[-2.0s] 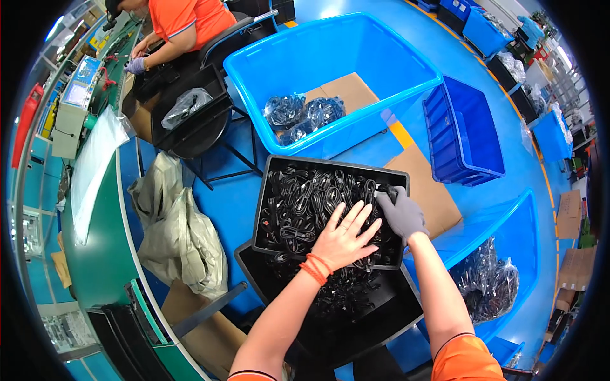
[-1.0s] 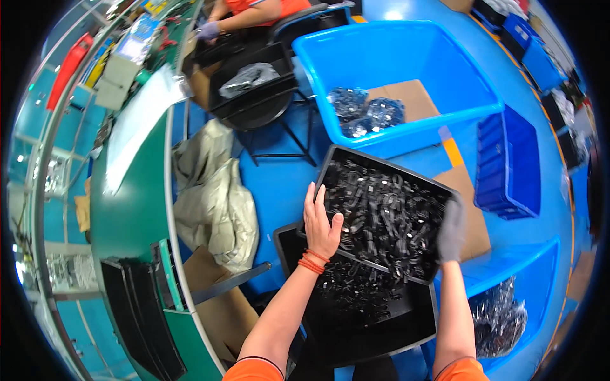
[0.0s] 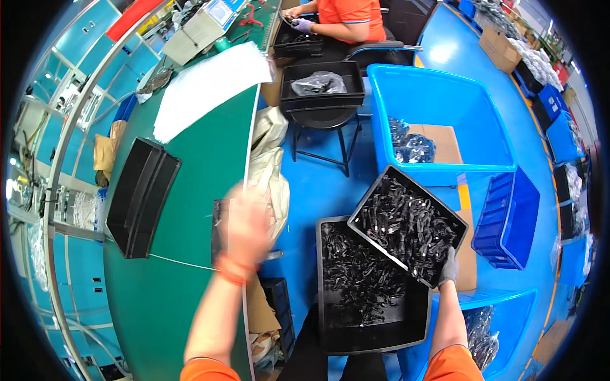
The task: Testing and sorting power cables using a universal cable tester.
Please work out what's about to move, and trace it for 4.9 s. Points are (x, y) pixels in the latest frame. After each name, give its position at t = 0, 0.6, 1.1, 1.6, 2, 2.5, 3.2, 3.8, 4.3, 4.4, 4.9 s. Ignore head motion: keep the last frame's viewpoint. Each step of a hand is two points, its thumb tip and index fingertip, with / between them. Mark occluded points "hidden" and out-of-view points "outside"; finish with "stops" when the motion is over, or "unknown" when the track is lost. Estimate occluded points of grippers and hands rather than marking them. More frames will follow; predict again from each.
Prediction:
small black plastic tray: (408, 227) (416, 257) (222, 358) (164, 347) (168, 334) stops
small black plastic tray: (143, 197) (143, 197) (143, 197) (143, 197) (141, 190) (155, 211) (416, 228) stops
large black plastic bin: (372, 286) (372, 286) (372, 286) (372, 286) (372, 286) (374, 285) (380, 299) (370, 293) stops
left hand: (267, 217)/(264, 204) (352, 248)/(358, 252) (165, 368)/(186, 362) (135, 351)/(134, 354) (150, 216)/(134, 202) (161, 253)/(146, 244) (392, 256)/(395, 253) (341, 253)/(338, 243) (337, 249)/(336, 238) (336, 249)/(335, 239) (352, 280)/(346, 273)
right hand: (452, 249)/(447, 249) (471, 260)/(464, 255) (289, 348)/(299, 326) (165, 340)/(175, 331) (320, 359)/(323, 354) (376, 356)/(379, 354) (397, 342)/(393, 343) (394, 288)/(402, 286) (405, 273)/(407, 274) (405, 274)/(406, 274) (392, 284)/(388, 281)

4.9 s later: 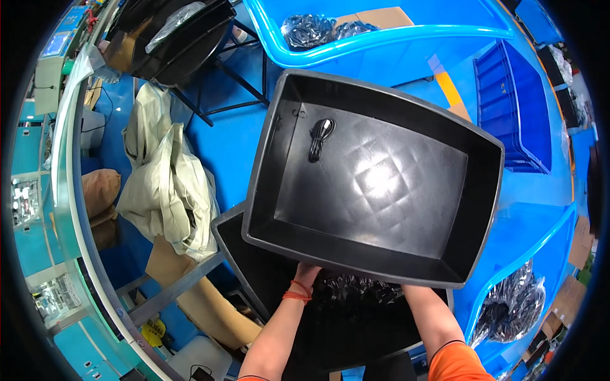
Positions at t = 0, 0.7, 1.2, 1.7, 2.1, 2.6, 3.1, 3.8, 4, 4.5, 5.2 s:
small black plastic tray: (374, 178) (374, 178) (374, 178) (374, 178) (374, 178) (374, 178) (374, 178) (374, 178) (374, 178) (374, 178) (389, 180)
bunch of coiled black cables: (355, 288) (359, 223) (378, 176) (378, 176) (378, 176) hidden hidden hidden hidden hidden hidden
bunch of coiled black cables: hidden hidden hidden (354, 296) (351, 293) (402, 241) (390, 207) (390, 207) (390, 207) hidden hidden
bunch of coiled black cables: hidden hidden hidden hidden hidden hidden hidden (355, 299) (358, 310) (372, 159) hidden
left hand: (324, 261)/(316, 249) (347, 268)/(334, 229) (272, 249)/(282, 262) (337, 282)/(311, 270) (340, 297)/(328, 284) (389, 244)/(351, 196) (265, 250)/(274, 256) (351, 290)/(338, 286) (352, 311)/(343, 296) (337, 158)/(327, 154) (269, 185)/(253, 159)
right hand: (383, 252)/(378, 247) (431, 281)/(398, 203) (394, 304)/(405, 285) (381, 286)/(380, 279) (355, 304)/(354, 281) (448, 277)/(430, 205) (422, 304)/(431, 297) (366, 294)/(365, 286) (369, 316)/(372, 299) (404, 203)/(428, 163) (493, 196)/(498, 182)

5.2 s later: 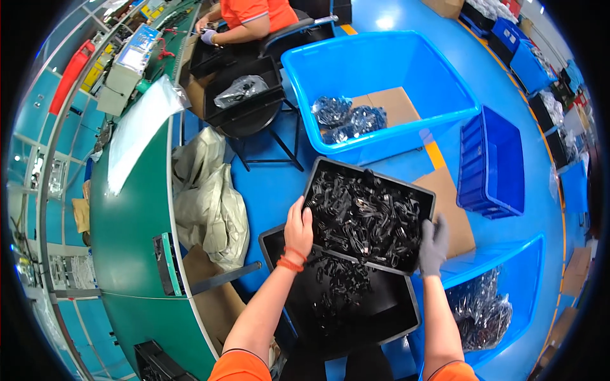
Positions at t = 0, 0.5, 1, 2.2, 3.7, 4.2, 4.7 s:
small black plastic tray: (367, 215) (364, 214) (364, 214) (177, 228) (121, 216) stops
bunch of coiled black cables: hidden hidden hidden hidden (335, 235) (338, 240) (347, 265)
left hand: (309, 210)/(301, 198) (369, 223)/(369, 195) (302, 230)/(289, 219) (146, 282)/(142, 270) (313, 227)/(301, 226) (320, 232)/(310, 239) (339, 266)/(337, 261)
right hand: (427, 224)/(436, 218) (422, 227)/(424, 228) (422, 226)/(422, 228) (254, 225)/(241, 192) (343, 214)/(357, 206) (338, 221)/(356, 208) (347, 266)/(348, 257)

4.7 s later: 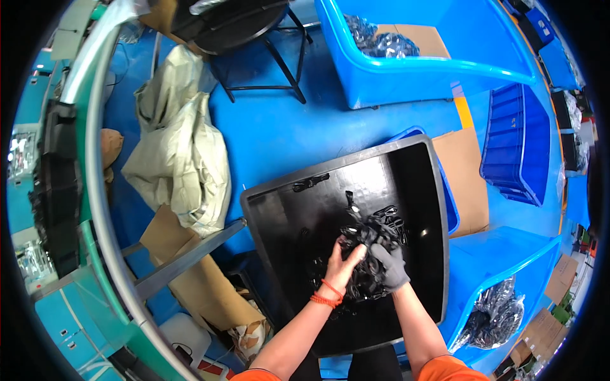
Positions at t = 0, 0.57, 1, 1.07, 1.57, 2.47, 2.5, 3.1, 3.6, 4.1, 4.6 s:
large black plastic bin: (351, 246) (351, 246) (351, 246) (351, 246) (351, 246) (351, 246) (351, 246) (351, 246) (351, 246) (348, 241) (375, 302)
bunch of coiled black cables: (370, 243) hidden (42, 177) (42, 177) (43, 188) hidden hidden hidden hidden hidden hidden

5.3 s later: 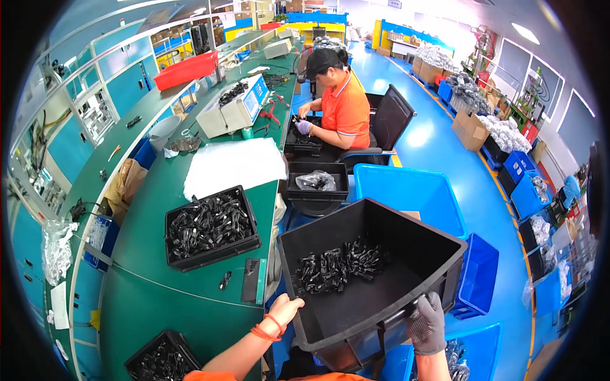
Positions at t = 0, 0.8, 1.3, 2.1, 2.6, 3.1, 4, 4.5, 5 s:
small black plastic tray: (212, 229) (212, 229) (212, 229) (212, 229) (212, 229) (212, 229) (208, 227) (173, 282) (174, 304)
large black plastic bin: (370, 281) (393, 185) (359, 184) (367, 191) (366, 190) (310, 108) stops
left hand: (302, 299)/(296, 304) (345, 199)/(349, 206) (334, 179)/(342, 188) (277, 258)/(275, 256) (234, 284)/(227, 275) (167, 245)/(158, 242) outside outside outside
right hand: (421, 298)/(424, 298) (404, 145)/(419, 135) (386, 146)/(396, 141) (405, 156)/(410, 149) (403, 143)/(409, 141) (301, 177)/(300, 162) (240, 238)/(240, 234) (176, 301)/(180, 296) (229, 360)/(219, 353)

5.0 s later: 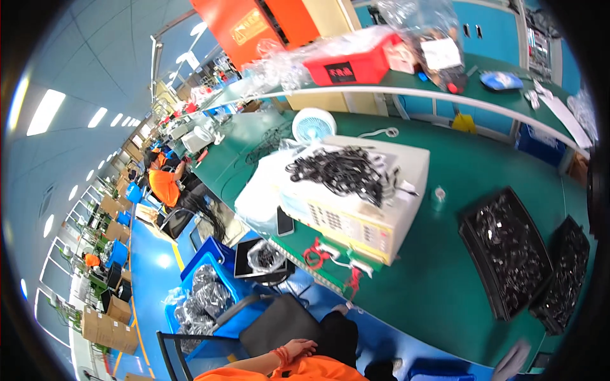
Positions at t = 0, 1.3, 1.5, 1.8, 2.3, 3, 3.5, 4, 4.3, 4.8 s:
black office chair: (272, 331) (293, 332) (285, 332) (285, 332) (285, 332) (285, 332) (285, 332) (285, 332) hidden hidden
brown cardboard box: hidden (324, 284) (324, 284) (347, 286) (337, 286) (352, 281) stops
white test lead cable: hidden (362, 309) (362, 309) (362, 309) (362, 309) (350, 311) (353, 338) (338, 329) stops
left hand: (311, 342)/(314, 346) (269, 293)/(268, 290) (290, 284)/(290, 278) (324, 268)/(323, 273) (317, 284)/(314, 294) (209, 310)/(215, 310) unknown
right hand: (519, 344)/(527, 333) (344, 364)/(344, 372) (367, 351)/(377, 354) (408, 299)/(416, 297) (403, 295)/(413, 296) (346, 310)/(355, 305) (361, 356)/(366, 354) (373, 361)/(380, 358) (507, 325)/(516, 328) (502, 320)/(512, 313)

